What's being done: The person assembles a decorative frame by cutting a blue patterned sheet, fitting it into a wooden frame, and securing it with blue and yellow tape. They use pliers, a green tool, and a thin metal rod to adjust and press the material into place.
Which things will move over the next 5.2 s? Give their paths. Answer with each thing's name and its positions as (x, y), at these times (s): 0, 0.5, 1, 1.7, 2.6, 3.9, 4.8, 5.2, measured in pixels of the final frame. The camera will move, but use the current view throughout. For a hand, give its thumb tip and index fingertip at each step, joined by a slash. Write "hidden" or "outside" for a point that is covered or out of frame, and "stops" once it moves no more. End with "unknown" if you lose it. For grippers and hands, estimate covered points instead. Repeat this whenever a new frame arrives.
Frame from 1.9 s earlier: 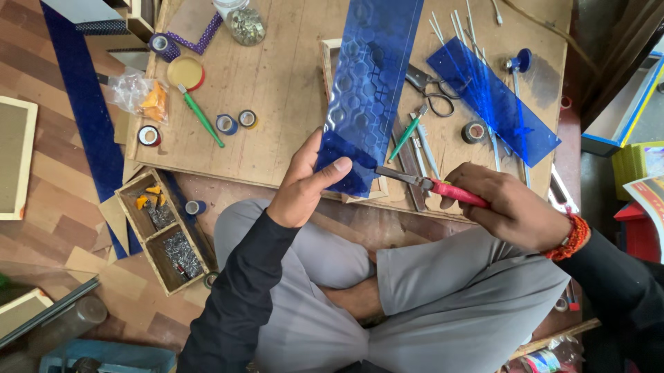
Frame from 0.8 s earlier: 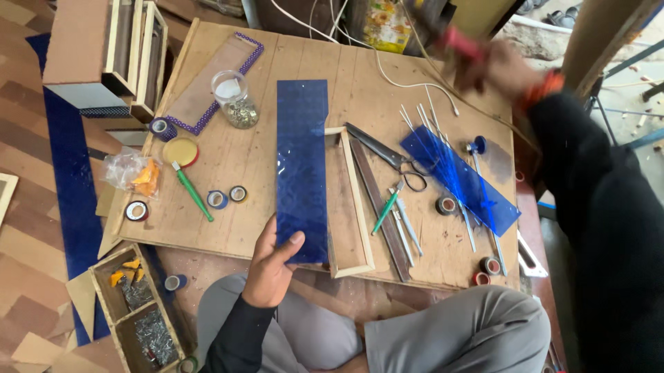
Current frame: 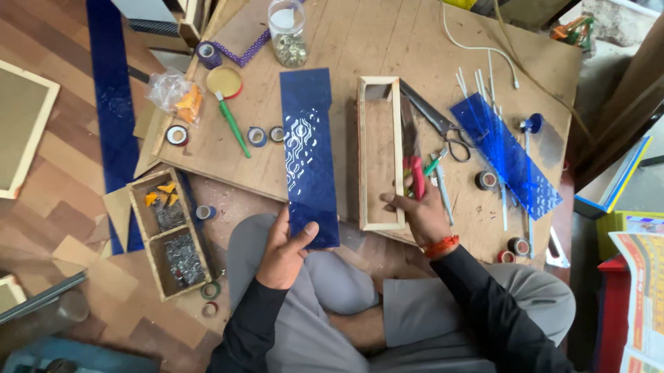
blue hexagon-patterned sheet: (309, 159) (308, 176) (324, 223) (347, 207) stops
red-handled pliers: (414, 161) (406, 187) (452, 208) (426, 210) stops
narrow wooden box frame: (381, 153) (362, 158) stops
green glass cutter: (433, 164) (433, 164) (433, 164) (429, 159) (390, 135) (397, 149) (398, 157) (396, 138)
left hand: (314, 224)/(313, 193) (307, 197)/(309, 178) (323, 196)/(329, 195) (343, 168)/(338, 159) (341, 149)/(329, 135) stops
right hand: (390, 196)/(405, 183) (402, 226)/(401, 214) (456, 237)/(470, 223) (440, 171)/(444, 163) (436, 137)/(428, 136) (437, 144)/(428, 147) (437, 152)/(428, 155) (438, 145)/(429, 151)

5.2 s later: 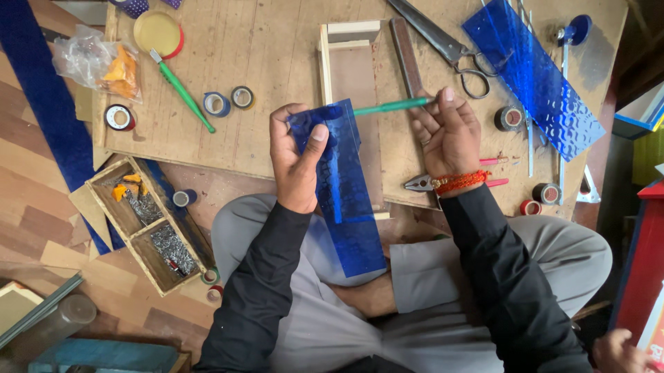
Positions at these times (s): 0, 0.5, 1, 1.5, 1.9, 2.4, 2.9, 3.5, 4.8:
blue hexagon-patterned sheet: (339, 190) (339, 188) (334, 192) (330, 202) (333, 198) (332, 196) (326, 194) (315, 193) (342, 172)
red-handled pliers: (438, 183) (438, 183) (438, 183) (446, 171) (418, 141) (407, 133) (421, 130) (525, 5) (503, 111)
green glass cutter: (396, 106) (395, 104) (444, 227) stops
left hand: (324, 128)/(305, 110) (324, 127)/(305, 109) (320, 127)/(323, 117) (309, 129)/(315, 116) (319, 129)/(322, 120) (321, 128)/(328, 120) (299, 122)/(300, 111) (274, 118)/(274, 102) (236, 143)/(239, 135)
right hand: (451, 93)/(440, 102) (449, 89)/(438, 98) (443, 157)/(450, 127) (468, 189)/(465, 176) (464, 162)/(437, 147) (445, 148)/(430, 132) (453, 152)/(441, 138) (525, 47)/(526, 40) (469, 158)/(454, 141)

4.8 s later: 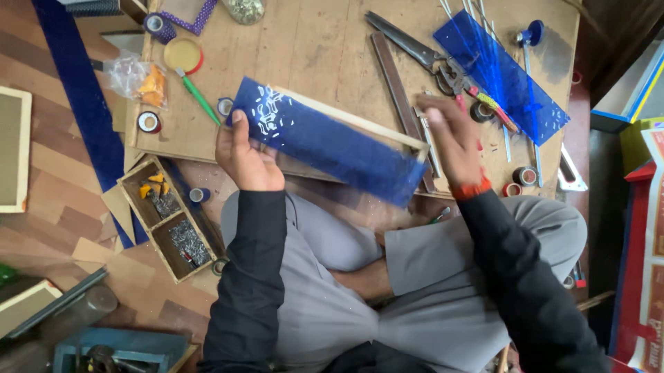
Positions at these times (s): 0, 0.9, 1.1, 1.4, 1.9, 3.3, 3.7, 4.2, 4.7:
blue hexagon-patterned sheet: (327, 142) (339, 138) (338, 136) (336, 127) (337, 123) (343, 126) (340, 122) (342, 103) (363, 44)
narrow wooden box frame: (348, 133) (348, 133) (348, 136) (338, 132) (343, 130) (320, 138) (322, 134) (337, 137) (337, 133)
left hand: (239, 115)/(241, 112) (241, 117)/(247, 102) (263, 139)/(261, 119) (257, 119)/(254, 103) (273, 124)/(255, 99) (289, 115)/(284, 73) (287, 112)/(261, 67) (248, 65)/(258, 64) (258, 67)/(262, 61)
right hand: (428, 119)/(416, 108) (410, 195)/(408, 174) (403, 195)/(413, 170) (397, 188)/(404, 169) (397, 180)/(403, 163) (404, 176)/(408, 149) (402, 168)/(421, 126) (395, 152)/(401, 119) (387, 94)/(395, 52)

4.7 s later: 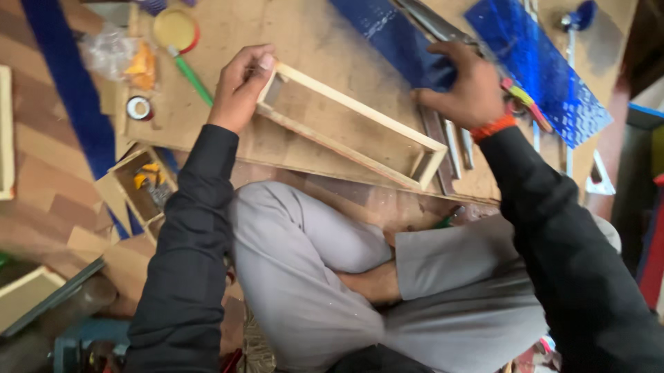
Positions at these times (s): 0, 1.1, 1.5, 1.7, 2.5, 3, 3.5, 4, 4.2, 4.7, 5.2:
blue hexagon-patterned sheet: (392, 36) (390, 69) (390, 69) (390, 69) (390, 69) (390, 69) (390, 69) (377, 53) (397, 61) (337, 140) (350, 141)
narrow wooden box frame: (351, 125) (353, 197) (352, 210) (354, 200) (359, 203) (355, 201) (349, 136) stops
left hand: (269, 60)/(273, 51) (176, 120)/(238, 116) (225, 146)/(240, 140) (242, 138)/(253, 128) (180, 173)/(242, 136) (185, 180)/(240, 134) (250, 81)/(279, 72) (244, 99)/(242, 69) (225, 121)/(210, 93) (271, 148)/(264, 121) (269, 140)/(266, 120)
right hand: (415, 96)/(429, 47) (411, 268)/(474, 202) (416, 287)/(474, 220) (416, 276)/(473, 209) (480, 286)/(475, 199) (475, 287)/(469, 203) (417, 197)/(430, 135) (408, 116)/(418, 71) (420, 117)/(433, 68) (394, 194)/(383, 155) (420, 207)/(426, 173)

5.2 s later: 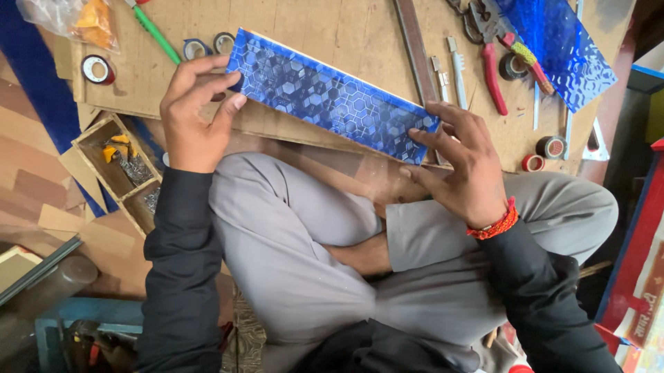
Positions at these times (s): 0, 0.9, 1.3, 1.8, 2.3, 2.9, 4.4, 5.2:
blue hexagon-patterned sheet: (332, 96) (346, 100) (337, 109) (327, 107) (380, 133) (363, 126) (353, 112) (353, 112)
narrow wooden box frame: (333, 97) (344, 102) (330, 109) (320, 108) (368, 131) (360, 127) (352, 114) (352, 114)
blue tape roll: (196, 50) (196, 50) hidden hidden hidden hidden (232, 96) (433, 212)
left hand: (242, 98)/(236, 73) (259, 82)/(249, 80) (256, 91)/(264, 41) (289, 114)/(296, 88) unknown
right hand: (409, 170)/(415, 132) (428, 153)/(448, 100) (437, 163)/(452, 126) (430, 181)/(443, 157) (441, 195)/(454, 172) outside (356, 215)/(357, 191) (428, 228)/(431, 218)

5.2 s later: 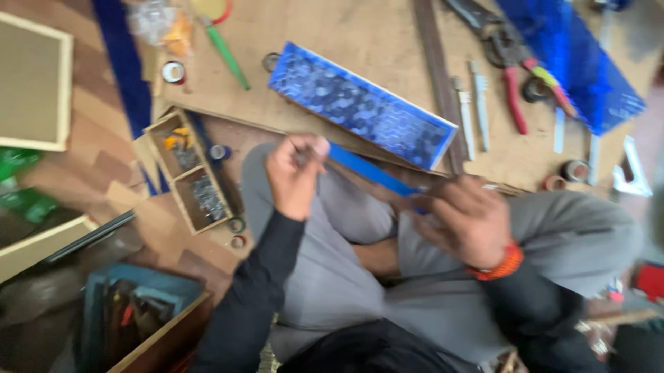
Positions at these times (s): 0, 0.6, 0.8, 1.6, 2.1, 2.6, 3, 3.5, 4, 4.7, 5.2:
blue hexagon-patterned sheet: (362, 106) (362, 106) (362, 106) (362, 106) (362, 106) (355, 103) (343, 95) (356, 97) (346, 80) (362, 76) (355, 107)
narrow wooden box frame: (362, 108) (362, 108) (362, 108) (362, 108) (362, 108) (357, 105) (344, 103) (358, 109) (351, 96) (352, 91) (363, 119)
blue tape roll: (423, 200) (444, 182) (442, 181) (437, 178) (432, 179) (433, 172) hidden hidden hidden hidden (392, 176)
left hand: (324, 146)/(318, 147) (266, 82)/(264, 84) (266, 83)/(263, 85) (262, 82)/(253, 84) (421, 157)/(390, 101) (310, 110)/(294, 75) (312, 110)/(293, 76) (302, 105)/(294, 75) (292, 86)/(293, 65) (273, 85)/(294, 62) (337, 104)/(277, 93)
right hand: (417, 214)/(417, 202) (444, 194)/(434, 168) (442, 194)/(431, 168) (440, 194)/(428, 171) (440, 196)/(426, 172) (433, 191)/(428, 168) (392, 157)/(405, 137) (392, 159)/(386, 132) (320, 111)/(323, 99) (282, 68)/(285, 33) (288, 81)/(261, 72)

